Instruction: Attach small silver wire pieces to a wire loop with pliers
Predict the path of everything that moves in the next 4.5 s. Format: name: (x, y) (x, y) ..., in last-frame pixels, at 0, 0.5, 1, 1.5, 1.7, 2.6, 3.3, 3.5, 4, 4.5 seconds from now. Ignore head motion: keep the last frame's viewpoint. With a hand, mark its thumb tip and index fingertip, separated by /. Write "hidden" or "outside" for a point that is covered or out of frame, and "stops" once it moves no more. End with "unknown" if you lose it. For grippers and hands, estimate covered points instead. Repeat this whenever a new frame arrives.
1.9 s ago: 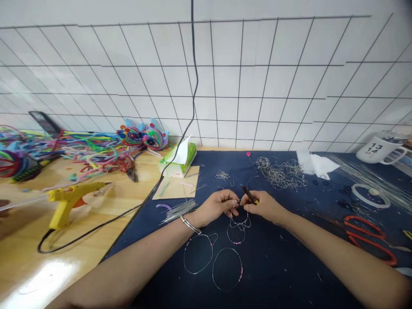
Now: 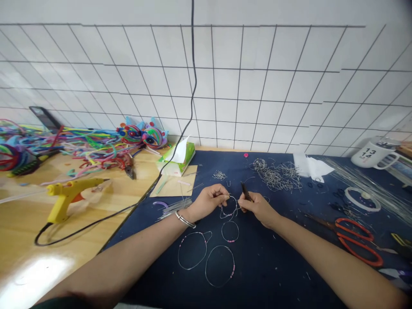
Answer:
silver wire loop with petal-shaped wire pieces: (229, 208) (230, 212) (227, 215) (229, 218) (228, 220) (229, 218) stops

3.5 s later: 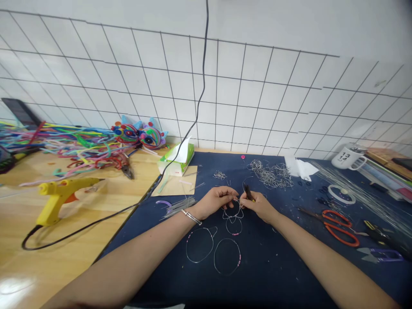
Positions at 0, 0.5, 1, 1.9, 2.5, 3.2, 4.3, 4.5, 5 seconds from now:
small pliers with yellow and black handles: (248, 194) (249, 194) (248, 194) (248, 196) (248, 196) (248, 196) (247, 197) (247, 204) (247, 199)
right hand: (243, 201)/(242, 204) (243, 201)/(242, 204) (243, 201)/(242, 205) (243, 203)/(243, 206) (243, 203)/(243, 206) (243, 203)/(243, 206) (243, 204)/(243, 207) (242, 206)/(245, 209) (248, 201)/(253, 202)

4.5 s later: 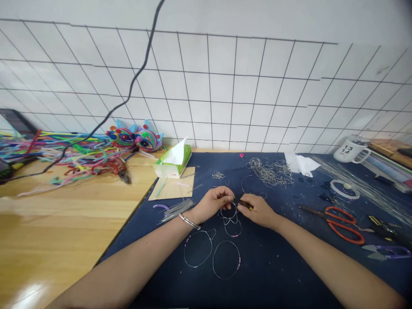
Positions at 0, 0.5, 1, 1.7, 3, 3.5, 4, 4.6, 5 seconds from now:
right hand: (240, 207)/(244, 210) (247, 201)/(252, 202) stops

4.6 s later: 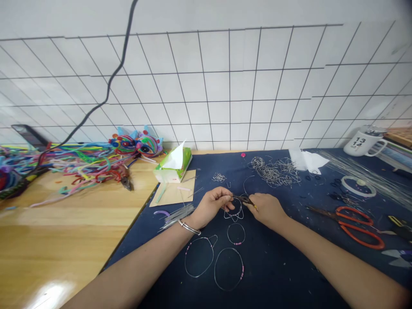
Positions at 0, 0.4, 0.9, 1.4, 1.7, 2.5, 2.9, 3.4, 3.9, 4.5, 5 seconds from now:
small pliers with yellow and black handles: (245, 200) (245, 200) (247, 199) (246, 199) (246, 199) (246, 199) (247, 200) (246, 200) (246, 201) (246, 201) (241, 191)
silver wire loop with petal-shaped wire pieces: (233, 210) (233, 210) (232, 207) (235, 206) (235, 205) (235, 204) (235, 206) (234, 208) (231, 210) (231, 207) (231, 197)
left hand: (231, 196)/(232, 197) (230, 196)/(230, 199) (229, 195)/(228, 197) (231, 200)/(231, 201) (231, 200)/(231, 201) (231, 205)/(235, 207) (231, 203)/(233, 205) (234, 200)/(233, 198) (232, 198)/(233, 200) (231, 196)/(231, 198) (229, 185)/(229, 189)
right hand: (248, 203)/(253, 205) (247, 204)/(253, 207) (248, 203)/(254, 205) (250, 201)/(255, 201) (250, 202)/(254, 203) (252, 201)/(255, 203) (249, 203)/(255, 205) (247, 204)/(254, 206) (246, 205)/(254, 207) (247, 205)/(253, 207) (243, 194)/(249, 197)

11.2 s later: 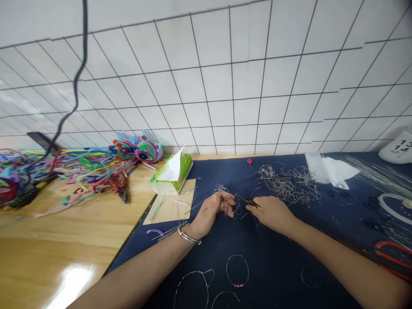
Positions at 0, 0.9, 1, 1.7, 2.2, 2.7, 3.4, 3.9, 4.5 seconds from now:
silver wire loop with petal-shaped wire pieces: (234, 208) (231, 209) (231, 209) (234, 213) (228, 219) (230, 227) (235, 236) (233, 236) (232, 234)
left hand: (217, 195)/(232, 199) (214, 195)/(229, 197) (215, 195)/(229, 198) (226, 204)/(231, 199) (229, 206)/(231, 208) (232, 209)/(235, 214) (236, 213)/(241, 221) (234, 210)/(242, 221) (230, 205)/(242, 217)
right hand: (249, 206)/(258, 211) (247, 206)/(258, 213) (247, 206)/(258, 213) (249, 212)/(258, 218) (248, 216)/(258, 219) (246, 210)/(247, 211) (247, 214)/(248, 218) stops

